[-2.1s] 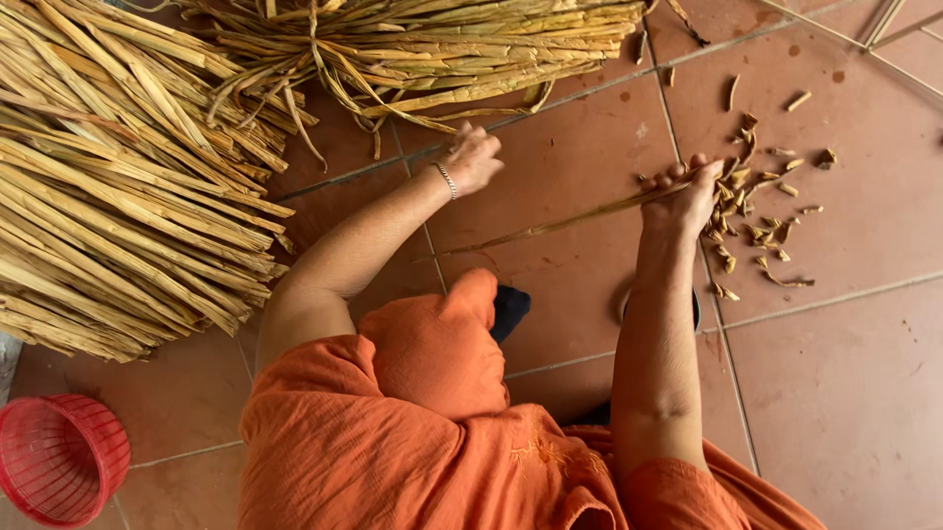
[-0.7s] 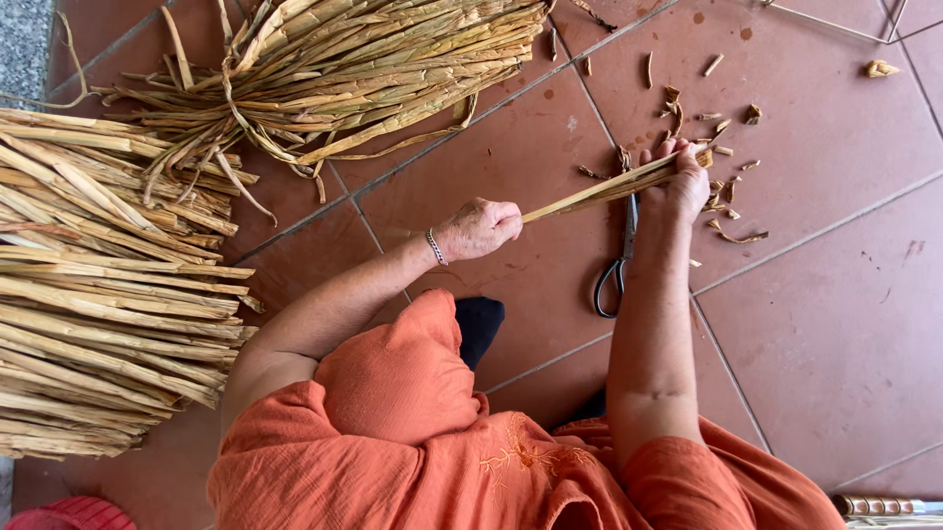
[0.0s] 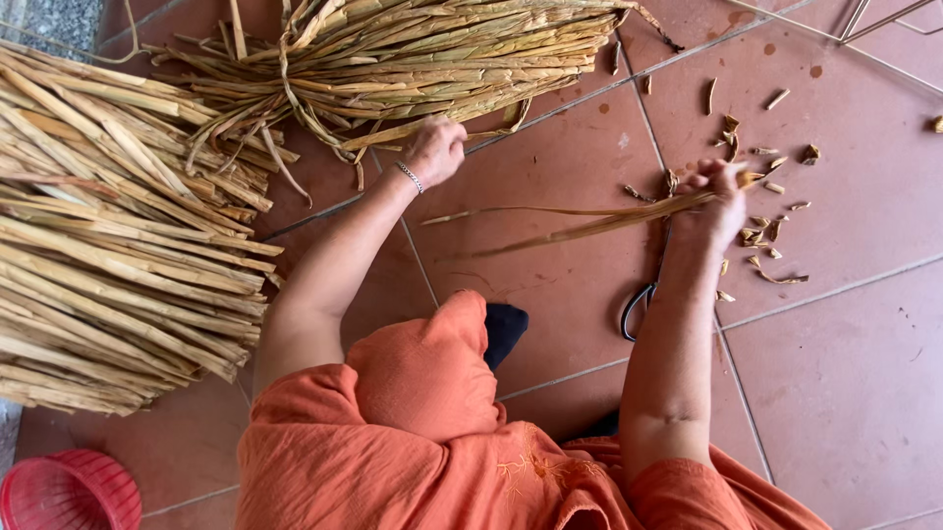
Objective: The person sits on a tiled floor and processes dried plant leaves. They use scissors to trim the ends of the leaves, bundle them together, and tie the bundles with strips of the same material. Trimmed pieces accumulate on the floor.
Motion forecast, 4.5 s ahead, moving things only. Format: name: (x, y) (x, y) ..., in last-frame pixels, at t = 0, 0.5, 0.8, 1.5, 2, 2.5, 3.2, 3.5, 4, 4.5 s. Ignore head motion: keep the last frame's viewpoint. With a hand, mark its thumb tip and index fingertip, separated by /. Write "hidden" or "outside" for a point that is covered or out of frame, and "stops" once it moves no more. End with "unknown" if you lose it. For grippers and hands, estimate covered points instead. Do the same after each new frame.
black metal scissors: (654, 274) (654, 274) (654, 274) (654, 274) (654, 274) (654, 274) (654, 274) (672, 301) (712, 319) (648, 282)
small bunch of dried leaves: (611, 221) (553, 243) (553, 242) (577, 236) (669, 209) (575, 215) (528, 241) (525, 230) (527, 239) (531, 253)
left hand: (459, 146)/(462, 144) (453, 121)/(455, 116) (467, 136)/(464, 133) (585, 197)/(573, 203) (579, 234)/(570, 231) (558, 200)/(560, 145) (611, 187)/(619, 189) (605, 174)/(605, 174) (611, 173)/(610, 171) (623, 198)/(620, 193)
right hand: (734, 160)/(722, 163) (598, 168)/(597, 166) (599, 168)/(586, 168) (631, 157)/(623, 157) (822, 162)/(808, 166) (669, 153)/(651, 142) (645, 299)/(675, 293) (639, 321)/(672, 308) (685, 308)/(683, 294) (611, 288)/(618, 245)

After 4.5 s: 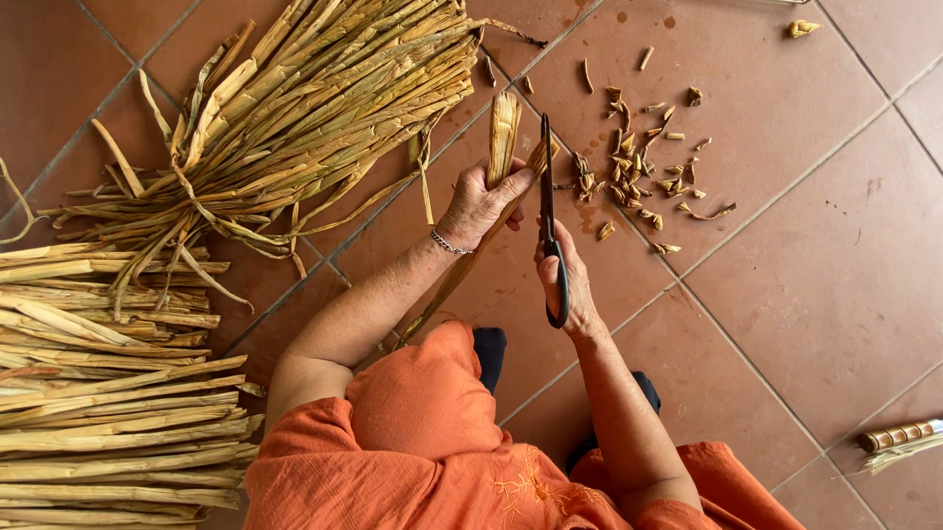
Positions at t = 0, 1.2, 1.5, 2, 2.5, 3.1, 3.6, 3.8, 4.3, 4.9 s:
black metal scissors: (548, 228) (562, 229) (553, 230) (571, 218) (553, 230) (536, 233) (549, 209) (548, 213) (538, 220) (526, 227)
small bunch of dried leaves: (469, 253) (471, 255) (470, 255) (442, 249) (256, 228) (377, 170) (447, 234) (448, 234) (443, 234) (375, 172)
left hand: (527, 175)/(525, 174) (511, 182)/(523, 207) (522, 195)/(536, 216) (492, 192)/(505, 188) (319, 138)/(310, 143) (423, 121)/(412, 115) (500, 198)/(500, 201) (505, 195)/(502, 199) (497, 185)/(499, 183) (397, 103)/(392, 93)
right hand: (545, 256)/(545, 220) (554, 254)/(551, 215) (547, 257)/(548, 220) (559, 236)/(560, 223) (550, 229)/(543, 244) (533, 248)/(532, 238) (549, 235)/(540, 204) (538, 237)/(541, 207) (527, 244)/(534, 216) (519, 239)/(524, 232)

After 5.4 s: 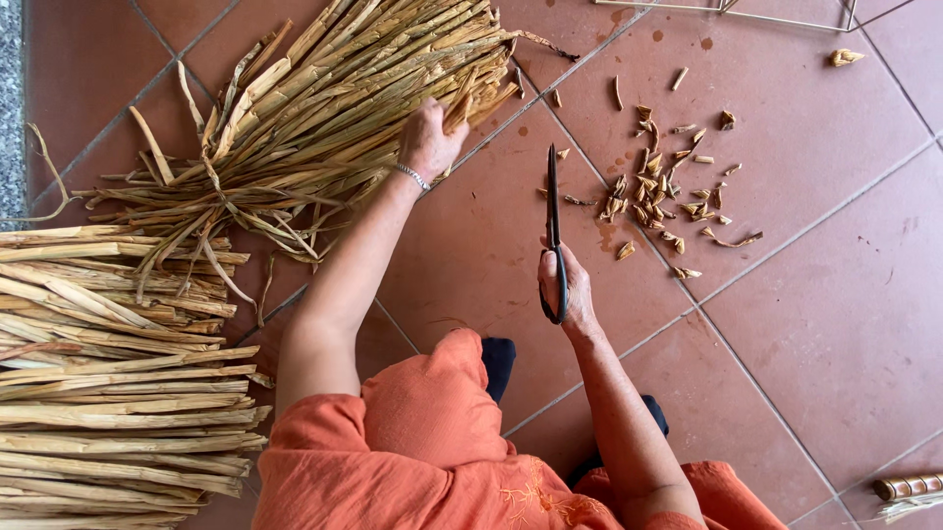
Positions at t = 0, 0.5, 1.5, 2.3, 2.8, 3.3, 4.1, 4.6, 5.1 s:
black metal scissors: (553, 238) (560, 234) (559, 241) (562, 223) (551, 238) (597, 236) (536, 238) stops
small bunch of dried leaves: (413, 162) (464, 251) (388, 143) (437, 208) (475, 213) (439, 178) (478, 228) stops
left hand: (463, 127)/(451, 118) (522, 204)/(521, 207) (425, 83)/(429, 75) (488, 193)/(485, 172) (532, 185)/(528, 177) (483, 143)/(473, 144) (520, 187)/(521, 176) (515, 189)/(516, 183) (513, 188)/(513, 177)
right hand: (548, 252)/(545, 239) (557, 250)/(553, 230) (551, 247)/(542, 248) (558, 240)/(552, 223) (540, 255)/(545, 241) (597, 243)/(574, 237) (531, 253)/(534, 233) (529, 251)/(535, 230) (530, 251)/(532, 250)

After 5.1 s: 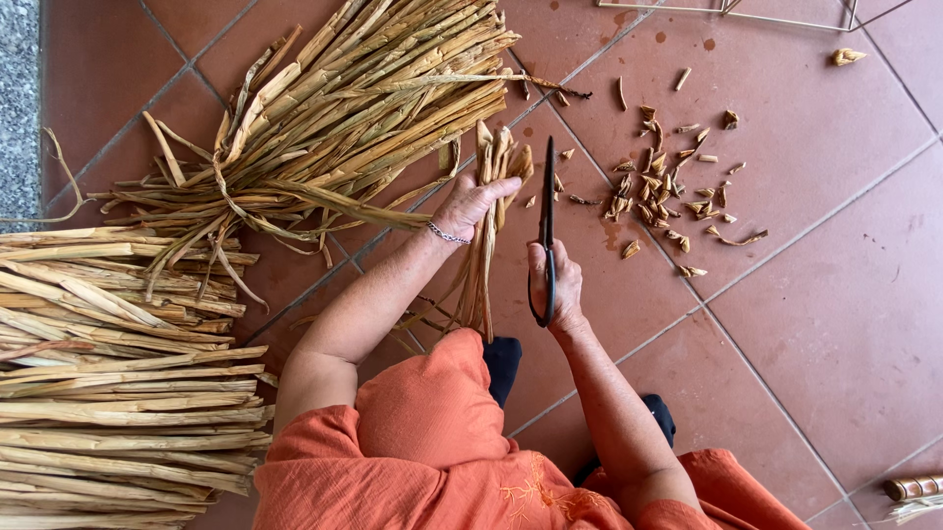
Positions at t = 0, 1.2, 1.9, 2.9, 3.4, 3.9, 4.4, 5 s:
black metal scissors: (545, 236) (553, 229) (622, 193) (543, 224) (542, 234) stops
small bunch of dried leaves: (479, 228) (468, 221) (481, 248) (477, 224) stops
left hand: (516, 183)/(517, 173) (517, 187)/(513, 175) (539, 232)/(541, 214) (520, 190)/(520, 168) (523, 196)/(524, 183) (521, 198)/(524, 185) (513, 188)/(511, 175) (515, 199)/(518, 182)
right hand: (535, 246)/(536, 245) (545, 241)/(542, 226) (567, 215)/(596, 187) (536, 243)/(538, 218) (533, 252)/(531, 233) stops

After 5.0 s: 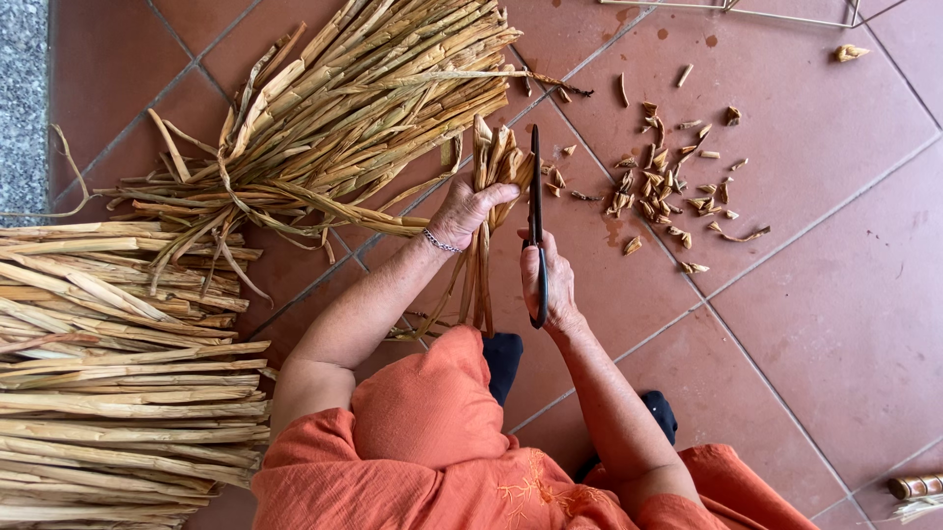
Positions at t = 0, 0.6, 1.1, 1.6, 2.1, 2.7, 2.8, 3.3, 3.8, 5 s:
black metal scissors: (535, 228) (540, 242) (551, 240) (556, 225) (554, 229) (590, 228) (583, 223) (552, 233) stops
small bunch of dried leaves: (476, 221) (419, 163) (429, 148) (481, 217) (480, 217) (479, 253) (472, 241) (488, 232) (573, 225) (450, 211)
left hand: (514, 191)/(516, 174) (460, 130)/(449, 123) (468, 121)/(464, 109) (527, 191)/(527, 169) (520, 188)/(518, 175) (582, 286)/(589, 269) (577, 272)/(586, 257) (625, 239)/(624, 191) (533, 276)/(542, 193) (471, 244)/(463, 220)
right hand: (529, 245)/(528, 230) (535, 243)/(529, 253) (546, 244)/(538, 251) (549, 235)/(548, 221) (538, 239)/(542, 236) (585, 238)/(582, 227) (566, 251)/(583, 231) (543, 231)/(550, 180) (665, 175)/(651, 183) (529, 211)/(527, 220)

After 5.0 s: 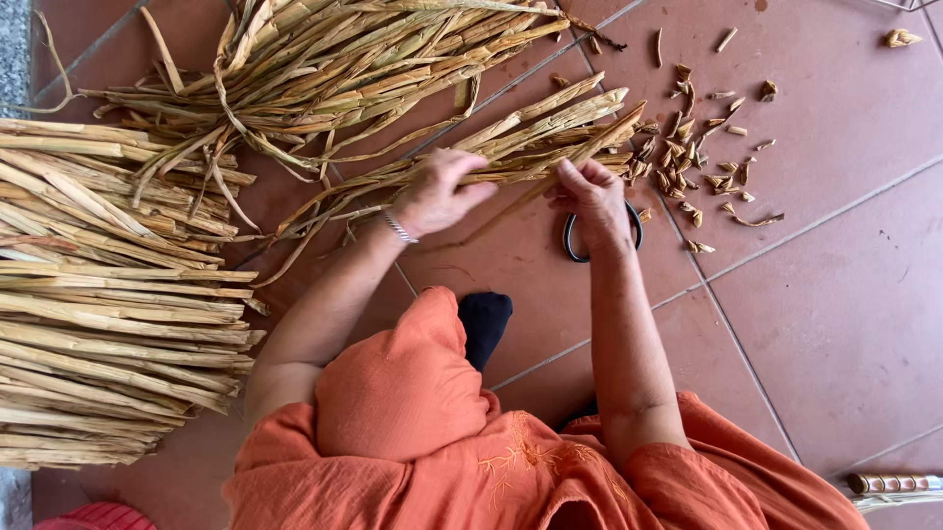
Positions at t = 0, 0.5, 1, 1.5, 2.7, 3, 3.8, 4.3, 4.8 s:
thin dried leaf: (538, 188) (561, 217) (552, 229) hidden (568, 235) stops
flat dried leaf: hidden hidden hidden (570, 227) (601, 243) (588, 232) (620, 227) stops
wide dried leaf: hidden hidden hidden hidden hidden hidden (554, 196) (567, 202) (582, 208)
left hand: (494, 191)/(489, 162) (516, 195)/(513, 192) (527, 170)/(520, 169) (559, 176)/(572, 200) (512, 274)/(503, 288) (460, 237)/(451, 216) (551, 199)/(552, 200) (573, 204)/(567, 227) (537, 240)/(528, 262)
right hand: (563, 163)/(558, 172) (602, 155)/(588, 167) (621, 164)/(622, 161) (607, 156)/(581, 153) (735, 158)/(730, 165) (665, 162)/(657, 166) (661, 139)/(633, 137) (660, 128)/(642, 129) (753, 114)/(740, 114)

